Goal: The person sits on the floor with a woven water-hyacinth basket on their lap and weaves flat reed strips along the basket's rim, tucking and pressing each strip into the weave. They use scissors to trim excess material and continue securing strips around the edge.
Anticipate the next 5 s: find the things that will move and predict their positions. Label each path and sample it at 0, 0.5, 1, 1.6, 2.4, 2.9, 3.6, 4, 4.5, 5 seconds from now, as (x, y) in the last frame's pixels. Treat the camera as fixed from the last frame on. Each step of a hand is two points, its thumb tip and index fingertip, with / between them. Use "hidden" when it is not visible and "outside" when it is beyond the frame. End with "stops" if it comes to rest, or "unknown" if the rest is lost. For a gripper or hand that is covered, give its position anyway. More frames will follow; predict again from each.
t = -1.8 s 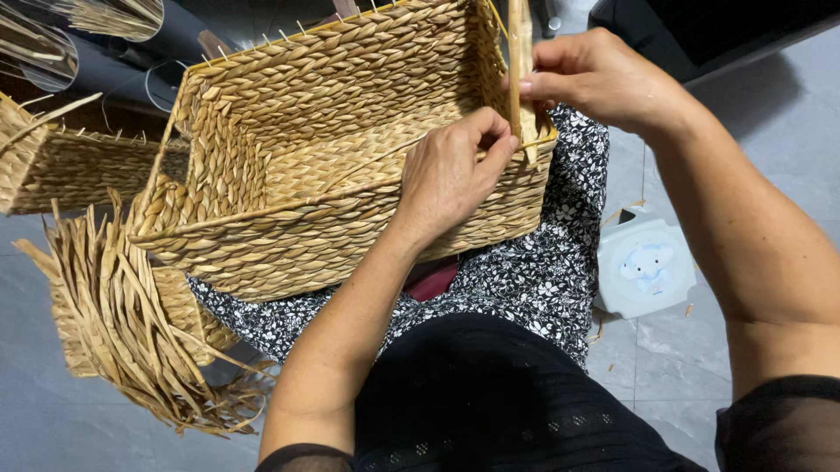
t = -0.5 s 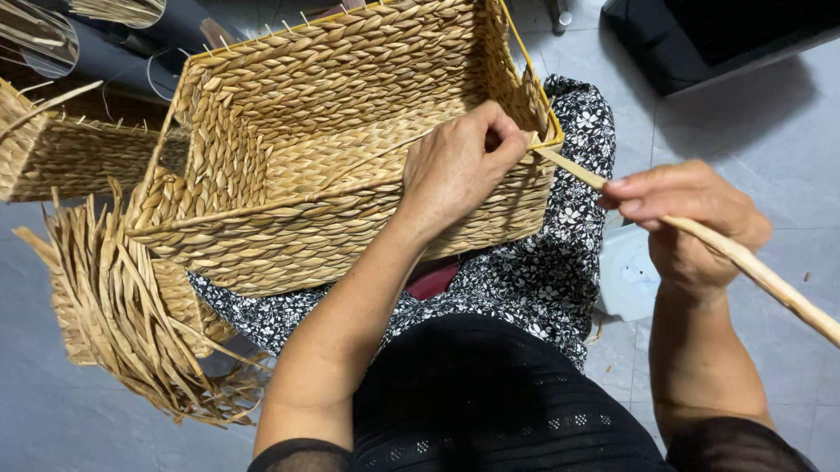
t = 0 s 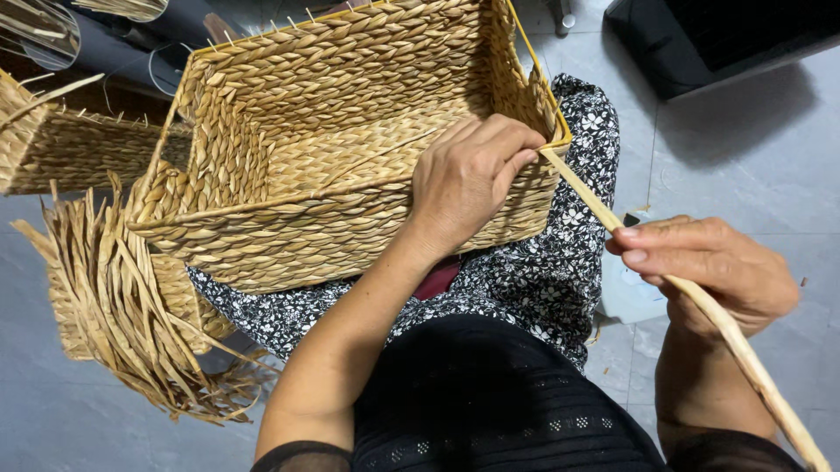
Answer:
flat reed weaving strip: (689, 288) (630, 142) (585, 31) (565, 35) (564, 45) (549, 43) (555, 39) (558, 40) (553, 45) (558, 48)
left hand: (537, 158)/(534, 147) (544, 139)/(531, 139) (544, 148)/(531, 141) (539, 159)/(521, 135) (538, 157)/(524, 146) (537, 158)/(529, 127) (539, 160)/(528, 132) (547, 151)/(528, 141) (546, 161)/(532, 134) (550, 142)/(532, 142)

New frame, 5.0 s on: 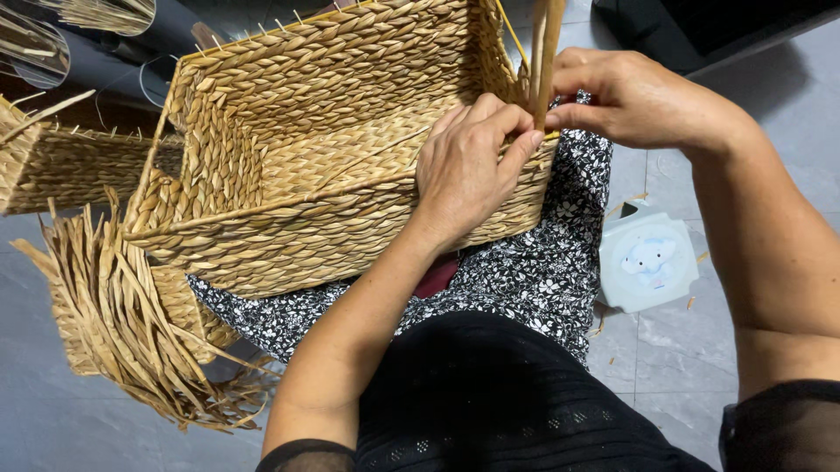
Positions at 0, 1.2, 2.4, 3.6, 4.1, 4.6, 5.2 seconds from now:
flat reed weaving strip: (546, 39) (619, 196) (642, 28) (559, 28) (568, 27) (550, 28) (586, 167)
left hand: (542, 135)/(525, 135) (535, 127)/(514, 134) (544, 142)/(530, 141) (535, 155)/(537, 134) (546, 129)/(531, 141) (542, 125)/(525, 129) (536, 129)/(516, 135)
right hand: (553, 125)/(540, 103) (587, 183)/(582, 160) outside (530, 80)/(523, 85) (557, 152)/(566, 141) (550, 153)/(560, 159) (598, 186)/(586, 170)

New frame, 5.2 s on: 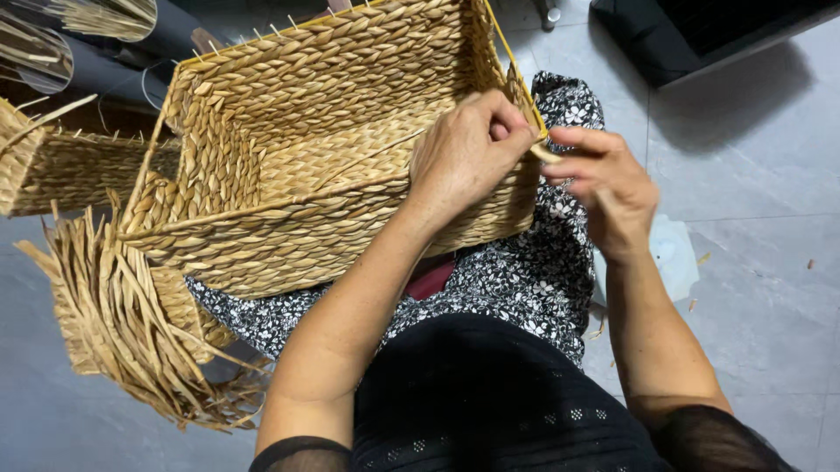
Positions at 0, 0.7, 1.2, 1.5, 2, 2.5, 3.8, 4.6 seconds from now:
large rectangular woven basket with yellow wire rim: (333, 147) (330, 144) (329, 146) (328, 146) (328, 146) (327, 146) (332, 146) (359, 157)
flat reed weaving strip: (577, 168) (606, 88) (630, 21) (592, 26) (552, 47) (563, 46) (654, 154) (524, 34)
left hand: (527, 131)/(509, 136) (524, 155)/(519, 138) (532, 155)/(520, 148) (533, 155)/(512, 136) (524, 161)/(526, 129) (524, 140)/(529, 133) (522, 152)/(524, 139) (516, 151)/(477, 140)

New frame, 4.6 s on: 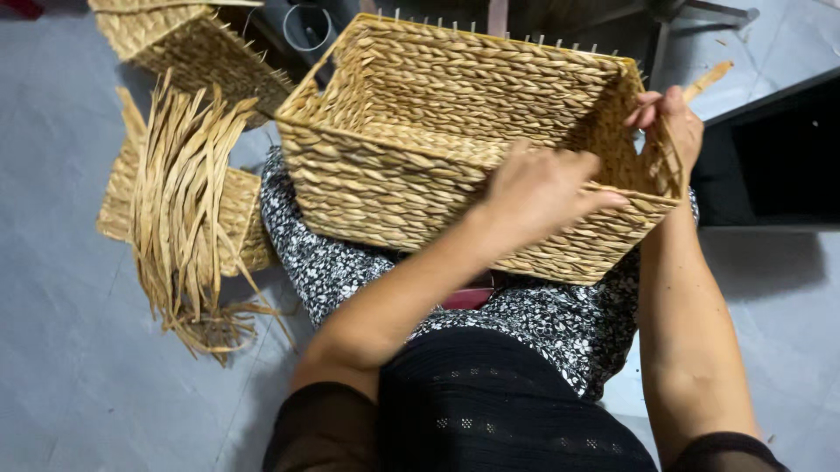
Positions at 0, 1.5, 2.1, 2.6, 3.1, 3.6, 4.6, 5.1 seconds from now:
large rectangular woven basket with yellow wire rim: (472, 151) (469, 179) (468, 214) (464, 218) (453, 208) (463, 204) (462, 171) (480, 144)
flat reed weaving strip: (667, 115) (686, 125) (548, 311) (470, 356) (459, 308) (458, 320) (384, 256) (384, 256)
left hand: (610, 204)/(575, 182) (658, 181)/(641, 157) (384, 208)/(404, 223) (359, 227)/(378, 221) (335, 223)/(337, 213) (345, 208)/(340, 162) (334, 227)/(333, 201) (345, 216)/(348, 194)
right hand: (689, 38)/(634, 68) (710, 28)/(653, 90) (609, 276)/(576, 270) (499, 328)/(506, 310) (481, 310)/(488, 299) (478, 318)/(487, 313) unknown

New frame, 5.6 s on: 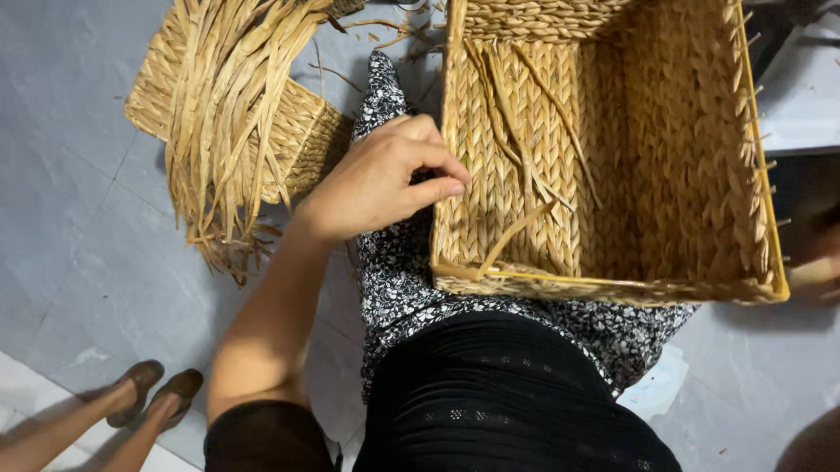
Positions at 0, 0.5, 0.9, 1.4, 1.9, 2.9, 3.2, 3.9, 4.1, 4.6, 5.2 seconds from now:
large rectangular woven basket with yellow wire rim: (601, 138) (599, 151) (603, 151) (606, 153) (606, 150) (537, 146) (550, 146) (603, 151) (602, 150) (609, 156) (607, 165)
flat reed weaving strip: (499, 246) (499, 246) (499, 246) (499, 246) (499, 246) (499, 246) (499, 246) (499, 246) (499, 246) (506, 224) (555, 175)
gray-handled spring scissors: hidden (564, 319) (537, 293) (518, 285) (505, 290) outside hidden hidden hidden hidden hidden
left hand: (460, 186)/(460, 175) (464, 179)/(455, 172) (465, 171)/(458, 165) (466, 167)/(456, 163) (469, 168)/(460, 161) (383, 167)/(383, 153) (383, 169)/(384, 159) (398, 193)/(404, 185) (418, 250)/(424, 237) (459, 258)/(457, 236) (455, 242)/(453, 225)
right hand: (735, 308)/(787, 208) (571, 412)/(569, 294) (545, 390)/(552, 283) (525, 380)/(530, 274) (513, 356)/(498, 245) outside unknown

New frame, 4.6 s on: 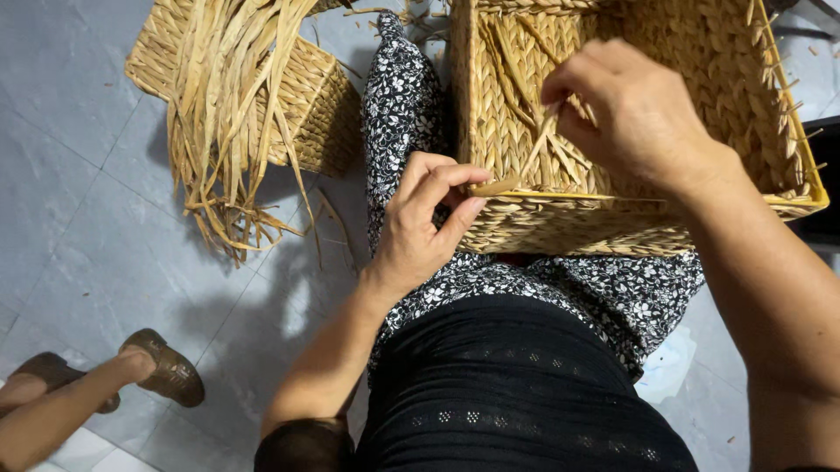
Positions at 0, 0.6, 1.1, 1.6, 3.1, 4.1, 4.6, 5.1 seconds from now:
large rectangular woven basket with yellow wire rim: (630, 92) (629, 102) stops
flat reed weaving strip: (532, 157) (592, 85) (504, 159) (496, 168) (501, 160) (464, 155) (473, 174) (480, 258)
left hand: (481, 200)/(481, 174) (477, 183)/(477, 162) (484, 194)/(474, 168) (471, 197)/(463, 168) (464, 195)/(457, 194) (473, 243)/(454, 226) (448, 190)/(442, 179) (461, 193)/(450, 180)
right hand: (555, 120)/(553, 99) (658, 5)/outside (524, 127)/(506, 122) (494, 157)/(480, 150) (483, 178)/(474, 166) (485, 148)/(485, 154) (513, 220)/(497, 203) (479, 328)/(470, 323)

